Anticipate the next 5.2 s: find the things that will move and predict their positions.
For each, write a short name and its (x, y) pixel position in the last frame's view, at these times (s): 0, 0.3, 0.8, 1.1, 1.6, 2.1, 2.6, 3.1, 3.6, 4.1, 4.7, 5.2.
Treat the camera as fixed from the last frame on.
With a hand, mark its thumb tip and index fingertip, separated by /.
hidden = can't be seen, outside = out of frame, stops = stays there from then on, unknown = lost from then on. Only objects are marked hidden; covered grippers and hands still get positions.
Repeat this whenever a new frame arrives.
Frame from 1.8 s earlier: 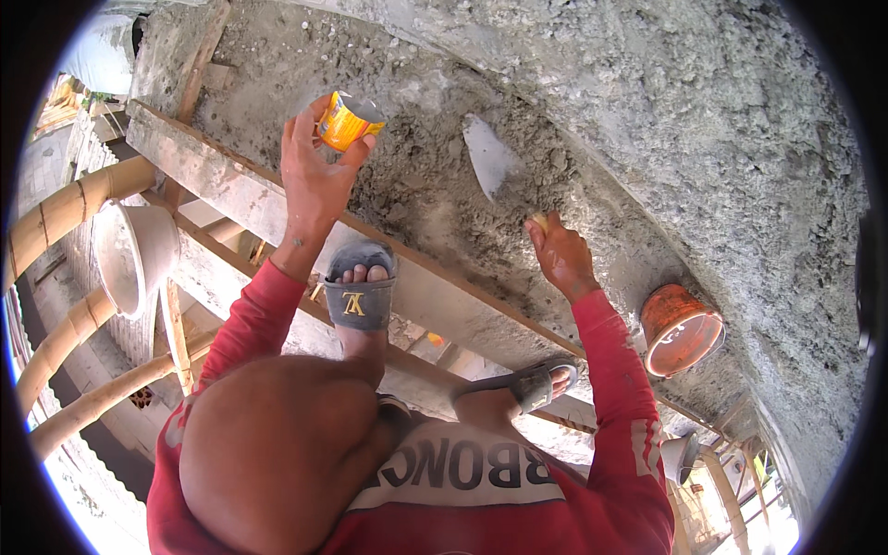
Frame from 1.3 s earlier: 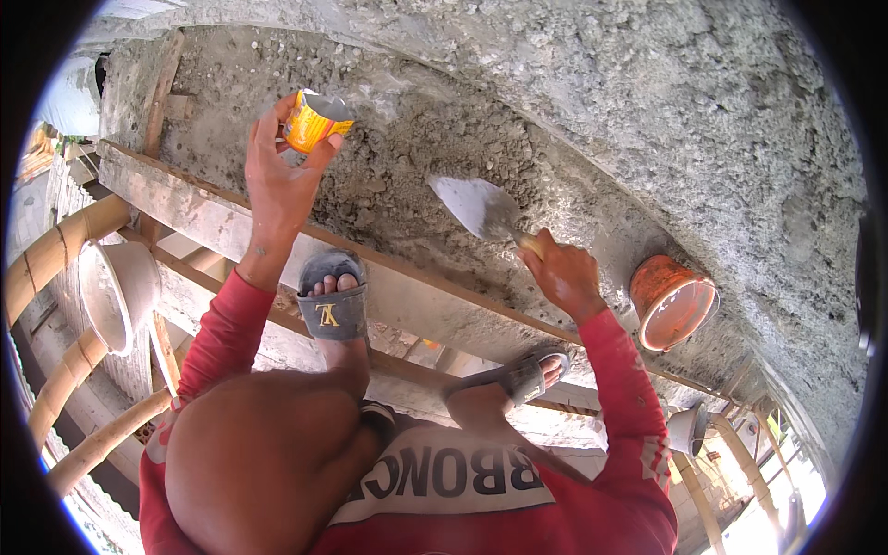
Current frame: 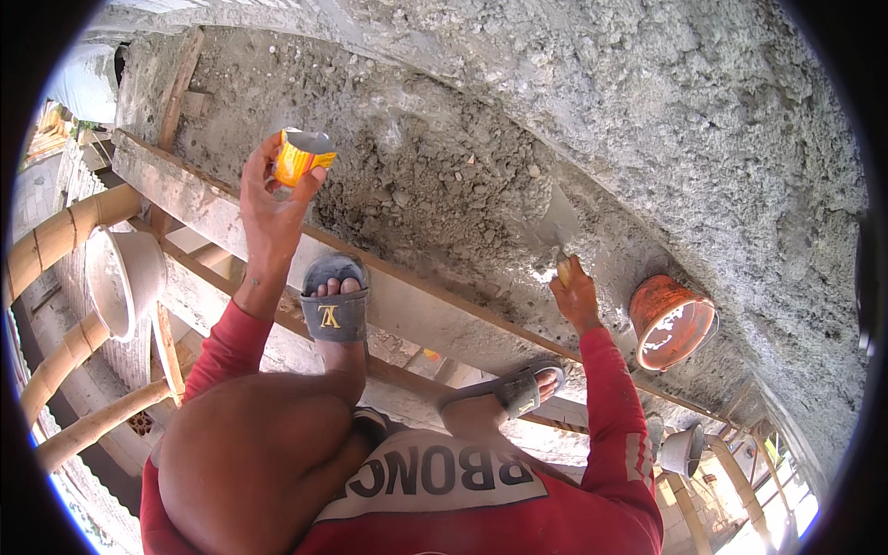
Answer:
cut-open yellow can: (304, 157) (314, 144) (303, 147) (315, 145) (324, 147) (345, 152) (344, 148) (294, 165) (315, 128) (326, 127) (261, 151) (308, 157)
trowel with wooden handle: (558, 229) (516, 184) (463, 150) (465, 134) (461, 137) (492, 146) (503, 174) (526, 225) (461, 191) (444, 188) (526, 296) (457, 188)
left hand: (316, 169)/(284, 135) (329, 160)/(292, 123) (314, 158)/(280, 131) (324, 155)/(293, 126) (332, 160)/(300, 129) (354, 166)/(323, 133) (359, 165)/(328, 130) (313, 166)/(280, 140) (324, 138)/(294, 114) (330, 132)/(301, 109) (275, 154)/(248, 135) (323, 166)/(294, 141)
right hand: (554, 275)/(567, 255) (520, 238)/(533, 212) (516, 211)/(514, 191) (526, 198)/(521, 176) (529, 193)/(527, 173) (535, 219)/(536, 198) (541, 216)/(541, 202) (517, 277)/(530, 245) (484, 236)/(490, 218) (489, 244)/(490, 227) (552, 326)/(558, 305) (498, 232)/(510, 233)

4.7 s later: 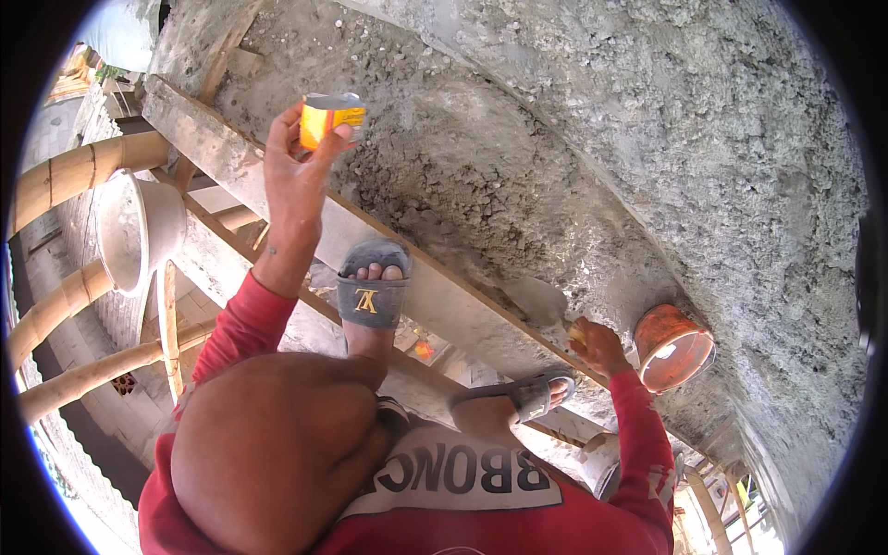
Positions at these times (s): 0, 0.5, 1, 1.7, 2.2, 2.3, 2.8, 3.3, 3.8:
cut-open yellow can: (332, 121) (380, 137) (359, 136) (388, 106) (351, 128) (360, 128) (377, 116) (381, 104) (374, 106)
trowel with wooden handle: (544, 307) (504, 195) (580, 302) (493, 184) (524, 266) (486, 230) (495, 179) (495, 193) (529, 231)
left hand: (350, 126)/(317, 101) (398, 149)/(365, 118) (375, 141)/(343, 113) (402, 115)/(362, 83) (367, 138)/(329, 107) (375, 138)/(335, 104) (389, 126)/(353, 95) (398, 120)/(360, 87) (395, 118)/(361, 84)
right hand: (565, 339)/(573, 320) (538, 243)/(546, 245) (591, 337)/(605, 328) (514, 222)/(531, 215) (540, 289)/(554, 281) (499, 248)/(513, 247) (518, 232)/(536, 226) (507, 230)/(525, 229) (526, 243)/(547, 244)

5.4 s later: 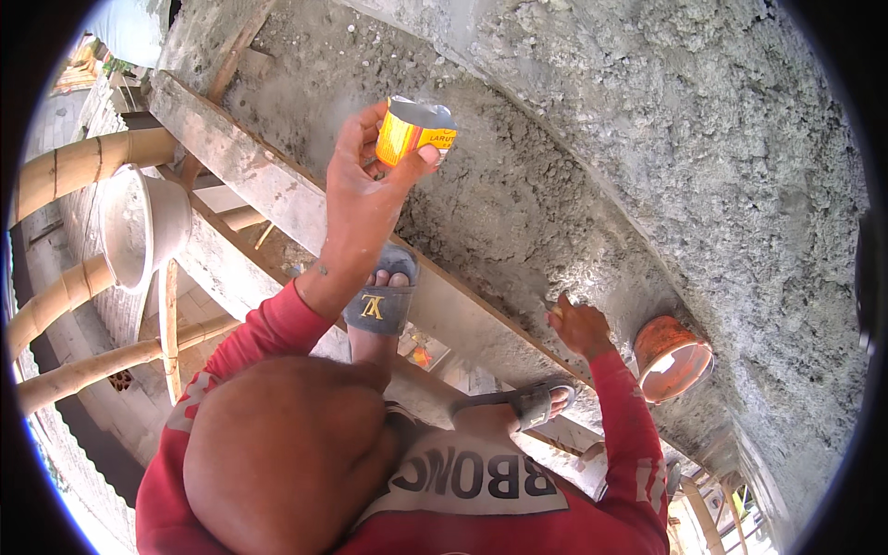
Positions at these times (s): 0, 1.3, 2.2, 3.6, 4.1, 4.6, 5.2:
cut-open yellow can: (415, 132) (408, 116) (406, 131) (504, 149) (487, 94) (572, 210) (300, 101)
trowel with wooden handle: (530, 289) (538, 222) (506, 208) (444, 150) (237, 217) (549, 185) (522, 261)
left hand: (432, 148)/(397, 109) (423, 134)/(388, 94) (421, 142)/(389, 109) (522, 193)/(476, 106) (531, 166)/(441, 54) (573, 261)/(558, 157) (321, 108)/(274, 88)
right hand: (547, 313)/(560, 302) (557, 264)/(572, 267) (514, 270)/(529, 265) (492, 230)/(496, 205) (341, 253)/(347, 226) (574, 289)/(585, 269) (529, 280)/(541, 271)

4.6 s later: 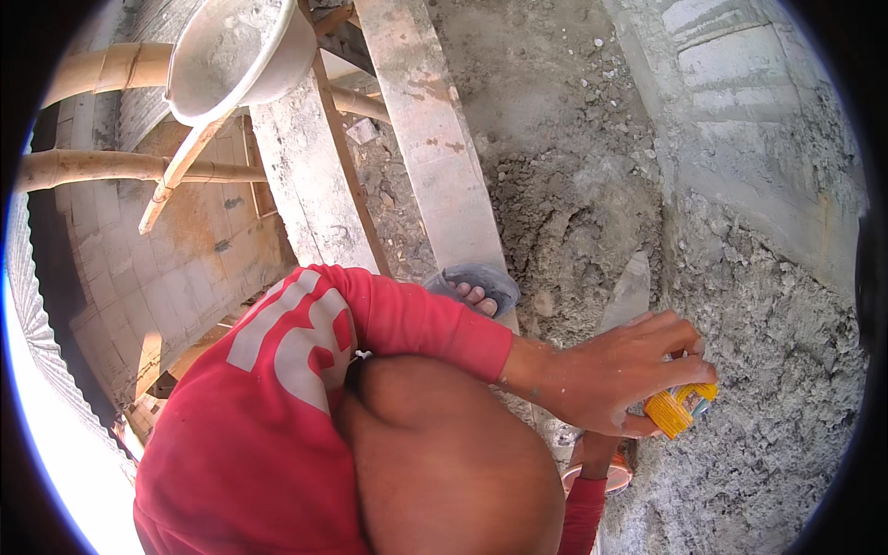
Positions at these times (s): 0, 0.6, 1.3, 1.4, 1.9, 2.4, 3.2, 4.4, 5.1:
cut-open yellow can: (680, 407) (584, 126) (658, 215) (639, 208) (622, 251) (545, 224) (546, 237) (521, 204) (523, 208)
trowel with wooden handle: (627, 302) (555, 332) (568, 316) (557, 373) (626, 315) (605, 386) (616, 280) (577, 317) (513, 274)
left hand: (649, 424)/(705, 383) (602, 162)/(566, 78) (665, 248)/(653, 162) (645, 244)/(634, 159) (617, 276)/(625, 215) (530, 237)/(557, 199) (530, 253)/(550, 214) (524, 228)/(510, 177) (526, 229)/(514, 176)
right hand: (588, 391)/(604, 380) (552, 351)/(562, 348) (558, 371)/(570, 374) (551, 419)/(561, 419) (598, 359)/(618, 356) (574, 416)/(588, 414) (592, 329)/(599, 331) (593, 351)/(572, 362) (513, 304)/(522, 304)

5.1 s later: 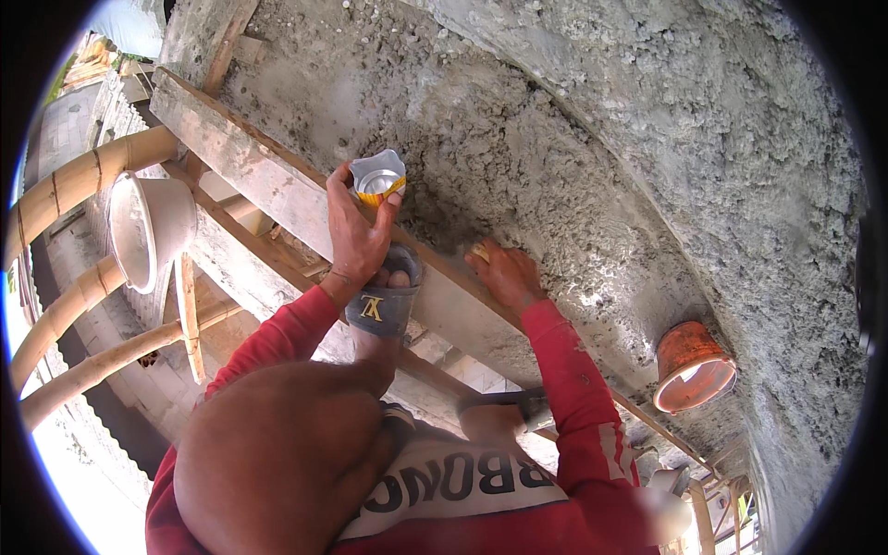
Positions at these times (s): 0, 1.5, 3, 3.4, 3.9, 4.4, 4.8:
cut-open yellow can: (377, 179) (277, 140) (206, 136) (193, 143) (201, 138) (226, 109) (228, 115)
trowel with wooden handle: (458, 233) (490, 275) (416, 210) (340, 150) (386, 128) (352, 156) (484, 161)
left hand: (392, 193)/(350, 163) (289, 145)/(256, 139) (203, 141)/(197, 134) (186, 148)/(183, 137) (197, 150)/(191, 133) (220, 115)/(212, 102) (225, 131)/(218, 111)
right hand: (472, 260)/(491, 254) (526, 309)/(532, 293) (468, 239)/(478, 231) (351, 170)/(369, 164) (404, 153)/(386, 169) (381, 176)/(397, 189) (501, 200)/(481, 220)

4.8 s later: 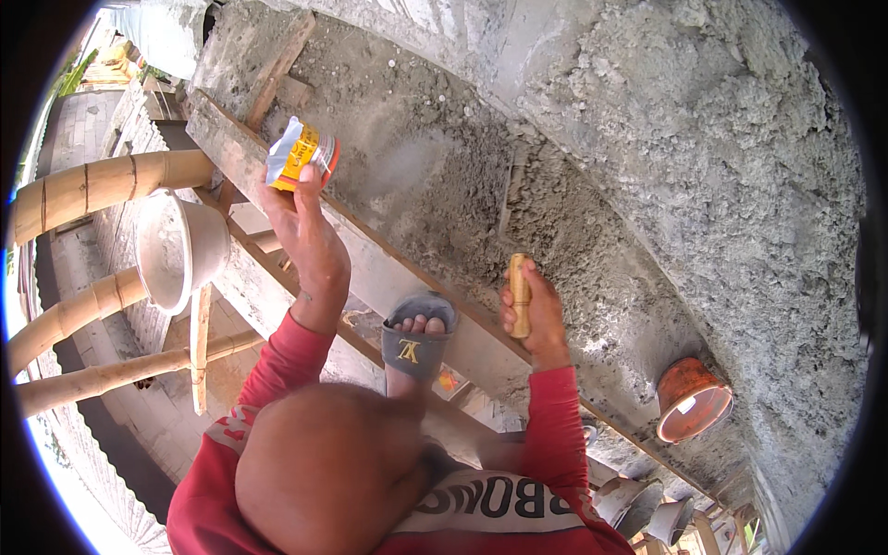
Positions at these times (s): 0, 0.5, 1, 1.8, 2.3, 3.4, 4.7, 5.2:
cut-open yellow can: (301, 155) (341, 160) (343, 174) (462, 278) (490, 385) (291, 243) (307, 222) (307, 222)
trowel with wooden handle: (512, 222) (507, 311) (536, 276) (642, 329) (610, 291) (627, 299) (568, 260) (587, 318)
left hand: (300, 170)/(289, 149) (336, 174)/(325, 149) (348, 190)/(321, 164) (463, 305)/(450, 233) (476, 410)/(502, 357) (302, 261)/(276, 224) (496, 281)/(453, 258) (595, 348)/(590, 351)
right hand: (527, 256)/(507, 274) (533, 332)/(547, 323) (566, 306)/(557, 328) (645, 386)/(656, 375) (606, 330)/(615, 317) (631, 364)/(639, 348) (576, 314)/(583, 295) (726, 421)/(731, 431)

